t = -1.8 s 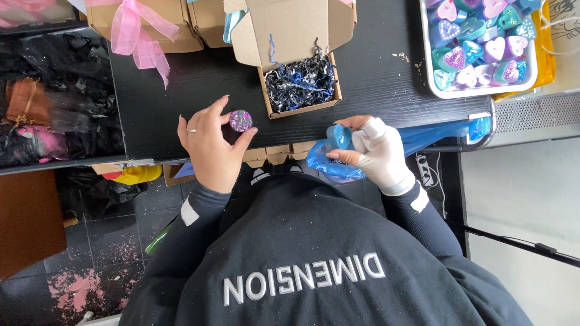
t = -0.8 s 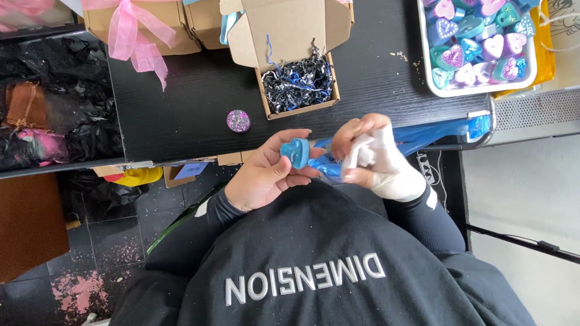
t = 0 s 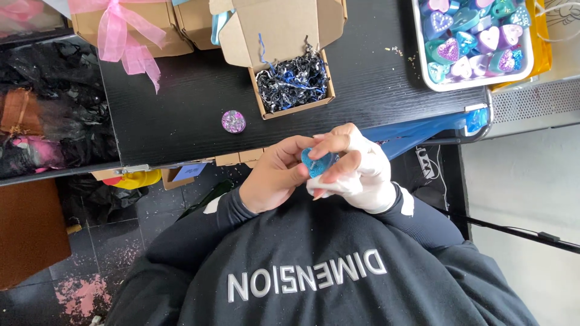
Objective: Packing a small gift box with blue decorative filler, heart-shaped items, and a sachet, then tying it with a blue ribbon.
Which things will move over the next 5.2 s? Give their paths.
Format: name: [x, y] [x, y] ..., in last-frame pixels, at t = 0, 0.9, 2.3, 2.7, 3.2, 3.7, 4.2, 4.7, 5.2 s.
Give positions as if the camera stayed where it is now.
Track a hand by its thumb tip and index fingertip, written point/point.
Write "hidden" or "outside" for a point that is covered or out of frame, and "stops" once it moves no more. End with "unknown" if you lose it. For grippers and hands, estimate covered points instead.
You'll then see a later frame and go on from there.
blue heart-shaped soap: [316, 161] [311, 154] [324, 151] [306, 157] [250, 146] [263, 149] [263, 148] [292, 159] [316, 134]
white tissue: [332, 185] [344, 166] [341, 168] [350, 146] [357, 125] [389, 71] [368, 93] [365, 75] [372, 99]
open cardboard box with shredded filler: [289, 66] [289, 66] [289, 66] [289, 66] [289, 66] [289, 66] [291, 55] [300, 59] [295, 60]
left hand: [302, 167]/[319, 147] [322, 176]/[323, 134] [319, 171]/[329, 135] [311, 177]/[316, 139] [264, 163]/[253, 131] [272, 166]/[263, 135] [272, 164]/[263, 134] [298, 173]/[291, 140] [320, 149]/[313, 121]
right hand: [311, 197]/[331, 178] [324, 162]/[343, 158] [323, 172]/[340, 165] [342, 135]/[353, 137] [326, 149]/[314, 143] [385, 95]/[378, 75] [343, 116]/[335, 94] [369, 93]/[363, 72] [371, 113]/[371, 96]

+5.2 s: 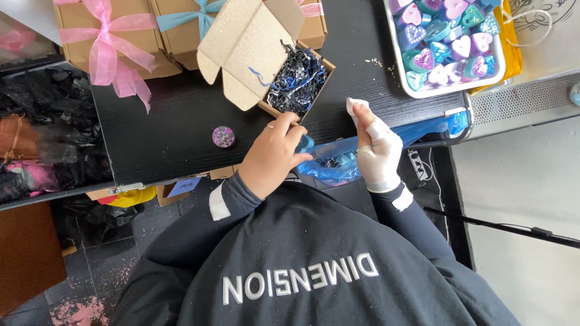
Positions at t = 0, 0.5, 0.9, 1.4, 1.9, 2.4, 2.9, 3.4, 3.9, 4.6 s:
blue heart-shaped soap: [304, 143] [243, 140] [236, 150] [233, 158] [245, 161] [258, 163] [258, 157] [234, 140] [243, 136] [243, 136]
white tissue: [356, 109] [289, 136] [340, 76] [278, 119] [342, 64] [350, 87] [373, 71] [374, 94] stops
open cardboard box with shredded filler: [281, 73] [223, 43] [215, 56] [213, 61] [235, 74] [268, 93] [275, 88] stops
left hand: [309, 158]/[302, 131] [257, 153]/[241, 121] [247, 160]/[232, 131] [246, 168]/[228, 140] [254, 172]/[241, 143] [263, 178]/[259, 151] [268, 172]/[257, 147] [256, 152]/[228, 135] [232, 147]/[194, 121] [54, 150]/[26, 153]
right hand: [358, 121]/[355, 105] [284, 169]/[260, 156] [329, 100]/[318, 78] [259, 151]/[244, 133] [329, 87]/[317, 62] [355, 119]/[341, 88] [355, 96]/[360, 71] [331, 123]/[324, 118] [314, 118]/[323, 93] [326, 114]/[343, 89]

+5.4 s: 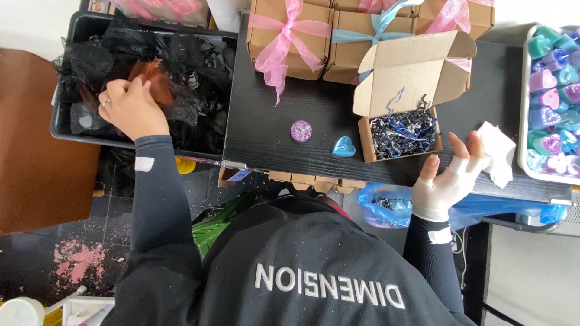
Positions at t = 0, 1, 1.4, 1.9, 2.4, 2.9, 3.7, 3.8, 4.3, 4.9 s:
blue heart-shaped soap: [343, 147] [343, 147] [343, 147] [343, 147] [343, 147] [343, 147] [377, 165] [376, 178] [374, 182] [349, 176]
brown organza pouch: [152, 80] [146, 68] [319, 161] [333, 208] [330, 225] [327, 196] [339, 184] [349, 182] [363, 177] [366, 173]
left hand: [147, 86]/[143, 81] [124, 82]/[131, 88] [298, 145]/[295, 139] [331, 187]/[328, 185] [320, 192]/[323, 192] [328, 220]/[336, 168] [333, 193]/[342, 164] [340, 190]/[351, 163] [352, 189]/[368, 162] [353, 183]/[367, 152]
right hand: [433, 151]/[453, 136] [453, 161]/[461, 144] [377, 176]/[375, 164] [333, 199]/[341, 181] [341, 227]/[361, 222] [329, 211]/[339, 197] [368, 173]/[381, 151] [368, 187]/[385, 165] [366, 196]/[375, 167] [352, 191]/[374, 161]

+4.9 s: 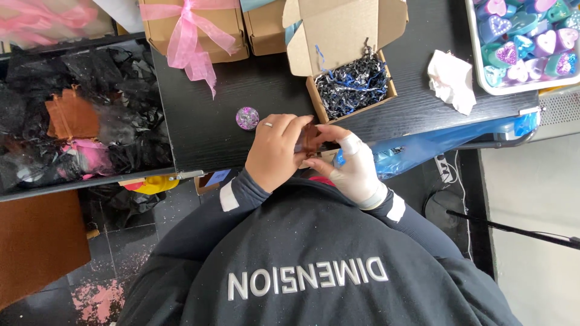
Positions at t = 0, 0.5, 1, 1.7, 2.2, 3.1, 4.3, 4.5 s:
blue heart-shaped soap: [299, 149] [299, 140] [296, 143] [296, 147] [301, 144] [314, 141] [364, 91] [352, 76]
brown organza pouch: [308, 140] [306, 135] [306, 134] [305, 140] [304, 142] [314, 135] [365, 84] [359, 84]
left hand: [309, 154]/[310, 118] [317, 152]/[306, 100] [315, 151]/[312, 103] [291, 116]/[298, 108] [274, 111]/[282, 103] [285, 116]/[280, 100] [322, 118]/[333, 112] [323, 117]/[332, 105]
right hand: [308, 162]/[318, 126] [316, 138]/[320, 115] [310, 142]/[311, 118] [316, 147]/[329, 139] [344, 142]/[349, 142] [323, 133]/[330, 124] [362, 73]/[371, 54] [363, 83]/[379, 55]

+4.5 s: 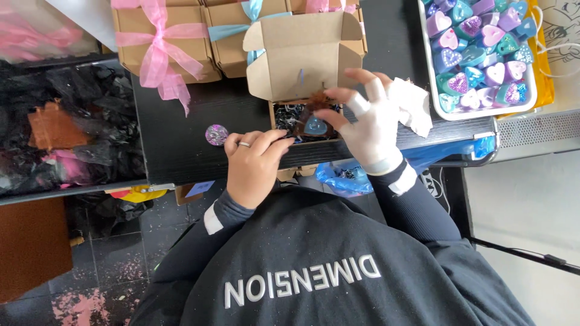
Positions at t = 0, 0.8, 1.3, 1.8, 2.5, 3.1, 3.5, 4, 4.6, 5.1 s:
open cardboard box with shredded filler: [305, 101] [292, 98] [305, 83] [309, 86] stops
brown organza pouch: [316, 119] [318, 100] stops
brown organza pouch: [54, 128] [54, 128] [40, 126] [20, 116] [244, 190] [255, 197] [238, 197] [243, 190] [248, 190] [209, 176]
left hand: [284, 149]/[290, 139] [30, 128]/[24, 122] [35, 133]/[22, 135] [5, 136]/outside [224, 161]/[217, 157] [249, 178]/[239, 170] [237, 174]/[233, 164] [235, 161]/[226, 150] [235, 168]/[229, 157] [216, 204]/[216, 141]
right hand: [320, 117]/[332, 94] [304, 131]/[306, 113] [282, 136]/[284, 110] [289, 132]/[293, 114] [287, 146]/[279, 140] [247, 190]/[258, 178] [248, 180]/[250, 161] [249, 182]/[248, 160] [253, 185]/[264, 178] [219, 187]/[224, 171]

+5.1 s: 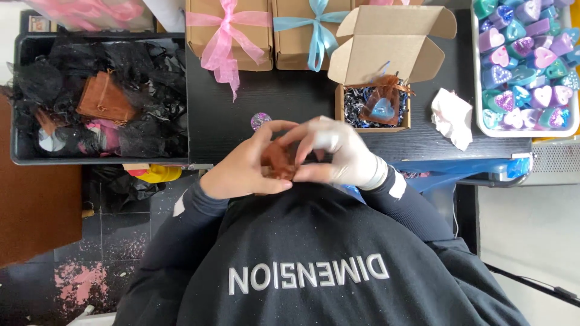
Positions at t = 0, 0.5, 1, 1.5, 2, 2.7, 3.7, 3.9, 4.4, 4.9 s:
round purple glitter soap: [261, 120] [254, 123] [314, 149] [329, 150] [328, 147] [320, 144] [310, 144] [308, 143] [309, 144] [314, 138]
brown organza pouch: [279, 161] [226, 155] [284, 149] [314, 149] [316, 144] [316, 144] [315, 141] [315, 139] stops
left hand: [287, 190]/[292, 128] [235, 172]/[224, 124] [280, 163]/[288, 127] [316, 163]/[327, 134] [317, 164]/[329, 130] [317, 160]/[331, 123] [326, 155]/[330, 122] [327, 152]/[324, 125] [317, 109]/[321, 101] [291, 92]/[297, 91]
right hand: [297, 173]/[306, 158] [256, 139]/[242, 106] [309, 165]/[312, 132] [329, 166]/[334, 138] [323, 164]/[337, 137] [323, 158]/[337, 139] [329, 144]/[329, 120] [327, 145]/[327, 117] [327, 147]/[333, 126] [350, 153]/[347, 150]

